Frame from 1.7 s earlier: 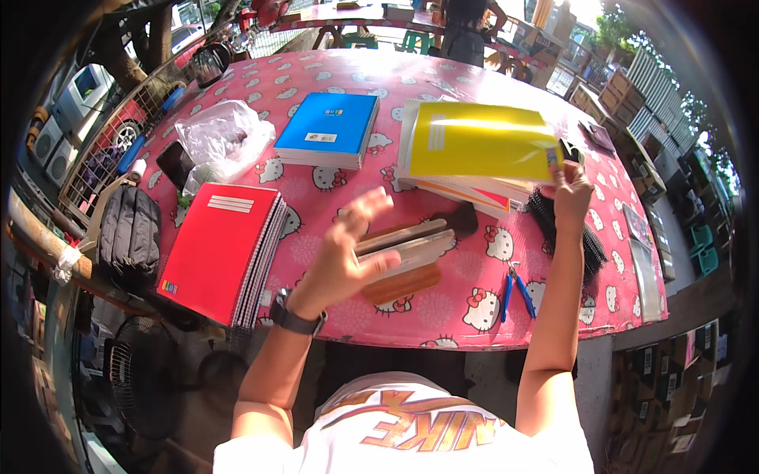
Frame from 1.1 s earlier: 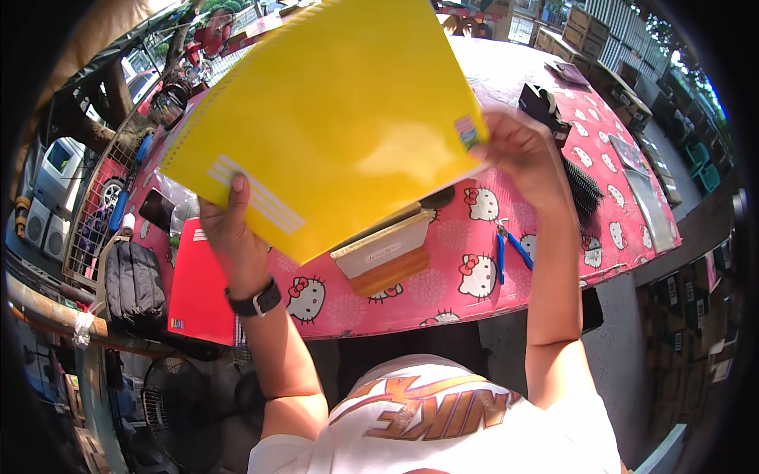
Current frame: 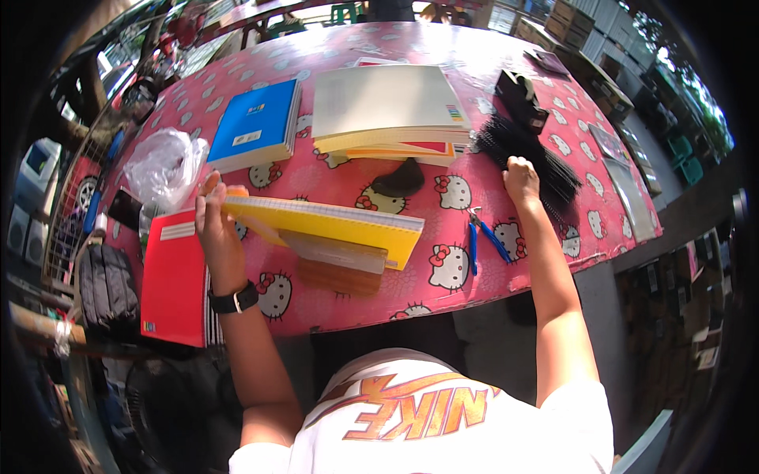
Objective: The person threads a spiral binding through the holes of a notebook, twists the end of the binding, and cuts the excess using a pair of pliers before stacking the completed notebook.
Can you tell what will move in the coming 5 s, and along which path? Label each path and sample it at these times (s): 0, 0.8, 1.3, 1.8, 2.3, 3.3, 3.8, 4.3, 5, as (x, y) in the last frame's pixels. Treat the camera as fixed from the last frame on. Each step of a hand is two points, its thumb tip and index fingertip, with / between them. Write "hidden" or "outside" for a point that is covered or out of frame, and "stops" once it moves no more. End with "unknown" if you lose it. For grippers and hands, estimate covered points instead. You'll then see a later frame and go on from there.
yellow notebook: (326, 226) (309, 219) (308, 219) (289, 223) (282, 211) (281, 221) (270, 221) (266, 220) (339, 232)
black rubber pad: (400, 179) (400, 179) (400, 179) (400, 179) (390, 176) (428, 222) (411, 198) (382, 188) (369, 207)
black spiral coil: (522, 187) (467, 225) (459, 239) (463, 273) (461, 271) (455, 251) (457, 245) (451, 255) (449, 268)
left hand: (227, 198)/(225, 180) (425, 232)/(423, 200) (427, 231)/(423, 190) (414, 258)/(415, 247) (434, 242)/(414, 233) (398, 244)/(382, 230) (381, 230)/(356, 205) (378, 235)/(337, 162) (293, 210)/(260, 175)
right hand: (504, 171)/(510, 166) (474, 241)/(455, 211) (450, 240)/(440, 222) (450, 230)/(433, 210) (390, 201)/(395, 172) (459, 221)/(430, 221) (418, 199)/(418, 195) (396, 184)/(387, 186) (392, 201)/(367, 200)

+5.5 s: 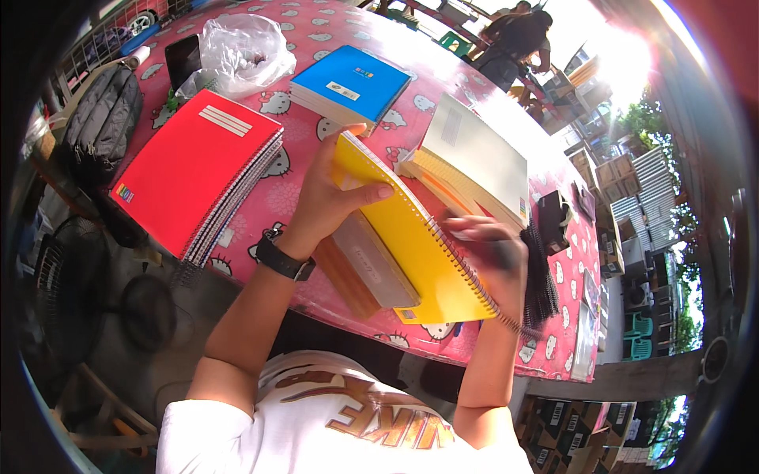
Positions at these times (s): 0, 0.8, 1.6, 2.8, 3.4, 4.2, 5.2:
yellow notebook: (409, 243) (406, 241) (406, 240) (420, 222) (441, 215) (435, 212) (431, 209)
wooden notebook stand: (365, 265) (365, 265) (365, 265) (393, 257) (404, 247) stops
blue-handled pliers: (458, 328) hidden hidden (468, 304) (461, 298) (394, 270) (429, 282)
black rubber pad: (489, 252) (438, 206) (419, 184) hidden (422, 201) stops
black spiral coil: (489, 302) (454, 272) (436, 239) (434, 202) (459, 193) (447, 193) (442, 183)
left hand: (389, 189)/(363, 127) (382, 169)/(380, 134) (370, 171)/(369, 134) (368, 254)/(346, 243) (387, 214)/(383, 204) (379, 223)/(383, 196) (365, 205)/(378, 172)
right hand: (461, 249)/(459, 223) (432, 229)/(427, 209) (415, 211)/(411, 189) (444, 305)/(481, 290) (486, 306)/(466, 287) (385, 303)/(410, 255) (407, 301)/(429, 262)

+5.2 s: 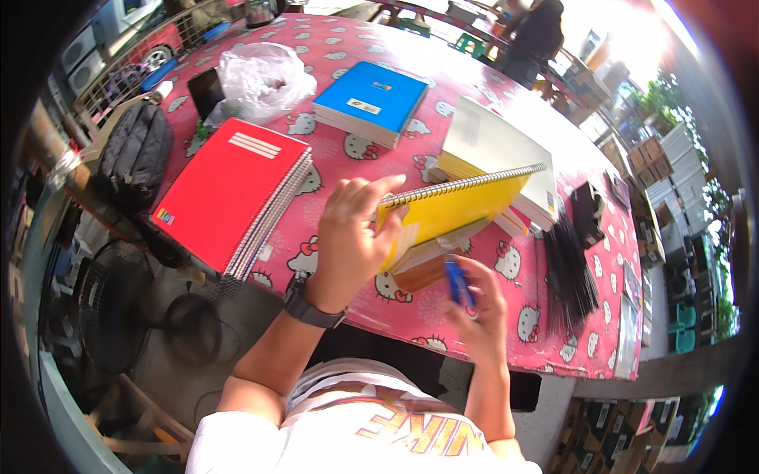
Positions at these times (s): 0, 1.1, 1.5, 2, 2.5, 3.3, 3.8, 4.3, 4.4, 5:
yellow notebook: (453, 210) (238, 187) (239, 184) (230, 183) stops
white notebook: (498, 148) (498, 148) (498, 148) (510, 154) (469, 192) (491, 231) (431, 247) (380, 221) (384, 220) (426, 216)
wooden notebook stand: (432, 258) (432, 258) (432, 258) (432, 270) (408, 233) stops
blue-handled pliers: (458, 282) (516, 316) stops
black spiral coil: (463, 184) (194, 189) (172, 177) (188, 161) stops
black spiral coil: hidden hidden hidden hidden hidden hidden hidden hidden (550, 284) (550, 308)
left hand: (391, 211)/(398, 179) (208, 158)/(196, 146) (246, 135)/(235, 111) (421, 248)/(433, 216) (400, 195)/(412, 171) (419, 199)/(423, 152) (361, 204)/(356, 173) (326, 129)/(337, 121) (327, 130)/(335, 118) (494, 288)/(492, 269)
right hand: (439, 302)/(459, 263) (491, 278)/(500, 260) (519, 203)/(527, 188) (512, 197)/(516, 187) (514, 268)/(532, 253) (494, 307)/(501, 298) (454, 312)/(483, 284) (542, 265)/(549, 258) (538, 271)/(546, 264) (556, 305)/(535, 292)

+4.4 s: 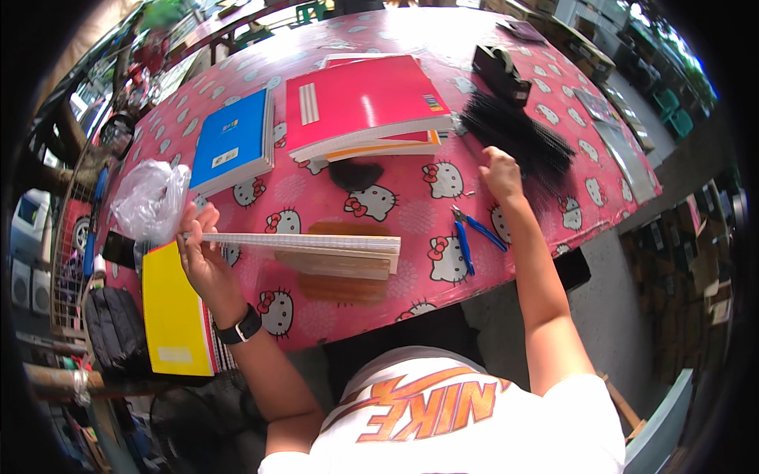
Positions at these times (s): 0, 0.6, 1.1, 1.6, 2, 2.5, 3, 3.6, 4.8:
white notebook: (296, 243) (271, 248) (260, 251) (256, 255) (259, 257) (259, 259) (261, 256) (249, 256) (247, 253)
black rubber pad: (356, 174) (356, 174) (356, 174) (356, 174) (356, 174) (356, 174) (356, 174) (355, 178) (408, 216)
black spiral coil: (504, 166) (480, 219) (430, 243) (437, 244) (438, 249) (431, 257) (435, 245) (451, 281) (451, 270)
left hand: (189, 228)/(191, 210) (403, 244)/(382, 231) (368, 250)/(375, 240) (369, 259)/(377, 249) (367, 269)/(376, 257) (366, 262)/(374, 253) (385, 255)/(382, 236) (396, 272)/(388, 259) (396, 264)/(383, 249)
right hand: (483, 163)/(486, 151) (481, 214)/(454, 212) (435, 256)/(413, 230) (433, 252)/(416, 239) (431, 258)/(415, 247) (440, 259)/(412, 252) (426, 239)/(407, 221) (367, 188)/(372, 167) (423, 224)/(396, 207)

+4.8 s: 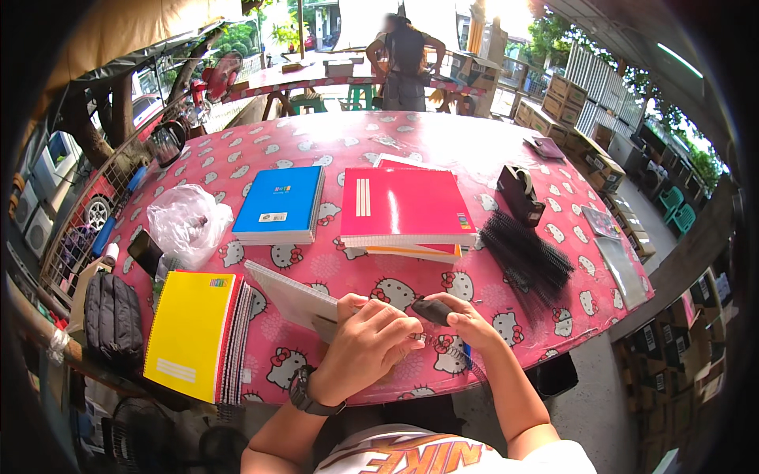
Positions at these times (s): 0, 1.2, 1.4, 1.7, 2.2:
white notebook: (311, 306) (300, 306) (299, 308) (289, 302) (341, 320)
black rubber pad: (433, 310) (434, 331) (435, 325) (415, 316) (399, 311)
left hand: (424, 344)/(417, 332) (400, 338)/(388, 323) (403, 341)/(388, 310) (383, 332)/(372, 285) (376, 330)/(358, 276)
right hand: (446, 318)/(423, 301) (464, 336)/(418, 325) (467, 327)/(420, 321) (426, 322)/(405, 317) (411, 313)/(394, 302)

